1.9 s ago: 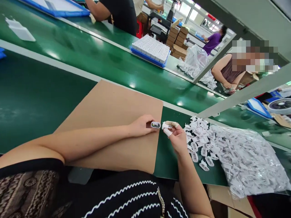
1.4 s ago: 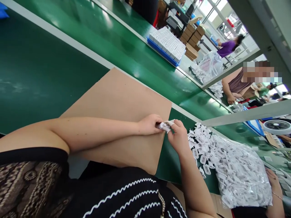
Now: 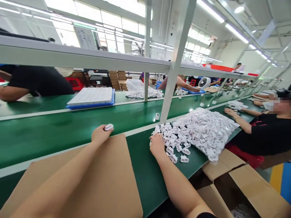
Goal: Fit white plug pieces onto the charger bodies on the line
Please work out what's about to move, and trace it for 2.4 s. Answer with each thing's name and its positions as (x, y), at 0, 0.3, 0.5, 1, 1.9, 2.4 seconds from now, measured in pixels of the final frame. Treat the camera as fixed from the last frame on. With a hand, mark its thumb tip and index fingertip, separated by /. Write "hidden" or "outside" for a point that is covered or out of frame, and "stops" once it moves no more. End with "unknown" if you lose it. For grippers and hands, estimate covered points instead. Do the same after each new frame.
white charger body: (108, 128) (101, 128) (77, 133) outside stops
white plug piece: (109, 126) (102, 125) (91, 128) (36, 141) stops
white charger body: (157, 117) (157, 117) (157, 117) (144, 117) (103, 161) (94, 165)
white plug piece: hidden hidden (141, 143) (136, 156) (131, 149) (120, 158)
left hand: (113, 129)/(110, 128) (108, 129)/(97, 126) (113, 122)/(104, 115) (152, 119)/(148, 118) (125, 161)/(125, 157) (125, 161)/(124, 160)
right hand: (153, 143)/(150, 140) (153, 140)/(149, 137) (144, 145)/(138, 143) (131, 154)/(132, 155) (132, 151)/(131, 145) (128, 155)/(119, 155)

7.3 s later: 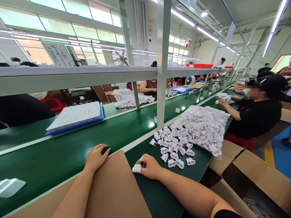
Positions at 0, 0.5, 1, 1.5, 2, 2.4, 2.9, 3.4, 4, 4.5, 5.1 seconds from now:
white charger body: (156, 120) (156, 120) (156, 120) (145, 124) (111, 168) (112, 190) (112, 189) (113, 188) (111, 191) (127, 196) (134, 184)
white plug piece: (137, 168) (139, 170) (146, 164) (136, 182) (125, 170) (97, 197) (102, 195) (101, 194) (110, 190) (129, 188) (134, 180)
left hand: (108, 148)/(108, 147) (107, 147)/(108, 147) (115, 140)/(113, 139) (147, 127)/(142, 123) (126, 159)/(127, 148) (135, 181)/(132, 174) (134, 180)/(131, 181) (134, 180)/(132, 181) (133, 182)/(132, 183) (135, 185)/(135, 178) (132, 186)/(130, 181)
right hand: (132, 173)/(136, 168) (135, 176)/(134, 169) (136, 169)/(137, 167) (135, 192)/(134, 189) (136, 160)/(136, 159) (131, 170)/(129, 166) (136, 171)/(128, 175) (133, 173)/(126, 173) (137, 173)/(133, 178) (137, 178)/(131, 178) (133, 178)/(128, 175)

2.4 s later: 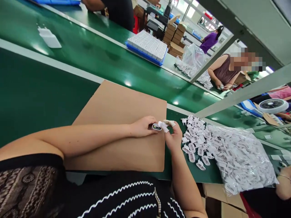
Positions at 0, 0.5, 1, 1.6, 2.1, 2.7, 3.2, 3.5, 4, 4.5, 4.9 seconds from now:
white charger body: (156, 127) (153, 125) (153, 125) (154, 126) (184, 150) (179, 143) (178, 97) (161, 83) (148, 78) stops
white plug piece: (162, 125) (155, 124) (155, 123) (157, 126) (178, 142) (179, 140) (176, 94) (161, 80) (148, 72) stops
white charger body: (254, 128) (254, 128) (254, 128) (254, 128) (254, 128) (254, 128) (254, 128) (254, 128) (175, 96) (164, 118) (160, 124)
left hand: (158, 133)/(159, 126) (158, 132)/(156, 130) (158, 132)/(156, 131) (159, 133)/(156, 132) (159, 137)/(158, 131) (155, 134)/(154, 129) (158, 94)/(155, 91) (152, 86)/(148, 78) (169, 99)/(173, 95) (161, 119)/(160, 114) (161, 128)/(161, 124)
right hand: (164, 125)/(163, 121) (164, 129)/(158, 125) (163, 128)/(159, 123) (163, 130)/(159, 130) (159, 132)/(156, 128) (157, 130)/(156, 124) (181, 129)/(181, 124) (181, 127)/(181, 123) (177, 124)/(177, 120) (173, 123)/(173, 119) (174, 122)/(172, 119)

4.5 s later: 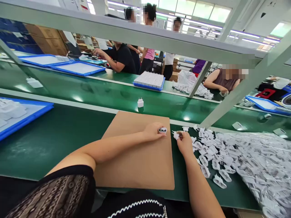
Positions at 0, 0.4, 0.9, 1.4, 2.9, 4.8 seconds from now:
white charger body: (162, 130) (161, 137) (160, 136) (158, 136) (159, 136) (159, 138)
white plug piece: (176, 135) (170, 132) (161, 133) (160, 136) (161, 136) (159, 137)
left hand: (165, 134)/(163, 130) (165, 142)/(165, 138) (165, 143)/(163, 140) (164, 143)/(162, 141) stops
right hand: (177, 136)/(176, 133) (174, 133)/(174, 132) (168, 135)/(167, 132) (171, 140)/(165, 137) (166, 139)/(163, 135) (168, 139)/(165, 137)

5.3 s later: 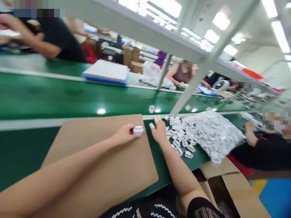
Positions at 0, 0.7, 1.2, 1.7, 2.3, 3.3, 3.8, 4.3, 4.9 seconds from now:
white charger body: (138, 131) (62, 107) (62, 107) (62, 107) (62, 107) (62, 107) (62, 107) hidden hidden
white plug piece: (139, 128) (109, 100) (109, 100) (109, 100) (109, 100) (109, 100) hidden hidden hidden
white charger body: (152, 109) (152, 109) (140, 114) (131, 137) (127, 138) (128, 138) (125, 124) (121, 109) (121, 109)
white plug piece: hidden (159, 123) (154, 124) (139, 133) (131, 137) (135, 137) hidden hidden (104, 106)
white charger body: (188, 107) (188, 107) (188, 107) (188, 107) (188, 107) (188, 107) (188, 107) (188, 107) (149, 107)
left hand: (142, 135)/(139, 131) (134, 105)/(130, 98) (144, 118)/(138, 113) (140, 142)/(138, 136) (138, 142)/(135, 142) (139, 141)/(135, 142) unknown
right hand: (152, 126)/(152, 121) (157, 123)/(155, 120) (155, 124)/(155, 121) (142, 133)/(143, 129) (143, 136)/(137, 137) (141, 132)/(138, 126) (163, 121)/(161, 117) (148, 141)/(147, 139) (148, 138)/(146, 137)

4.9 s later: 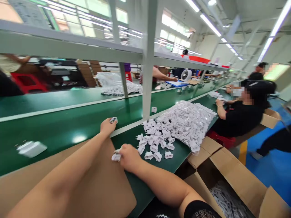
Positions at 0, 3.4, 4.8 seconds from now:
white charger body: (113, 121) hidden (70, 177)
white plug piece: (116, 156) (112, 155) (105, 161)
right hand: (119, 156)/(117, 155) (113, 159)/(105, 156) (112, 160)/(106, 164)

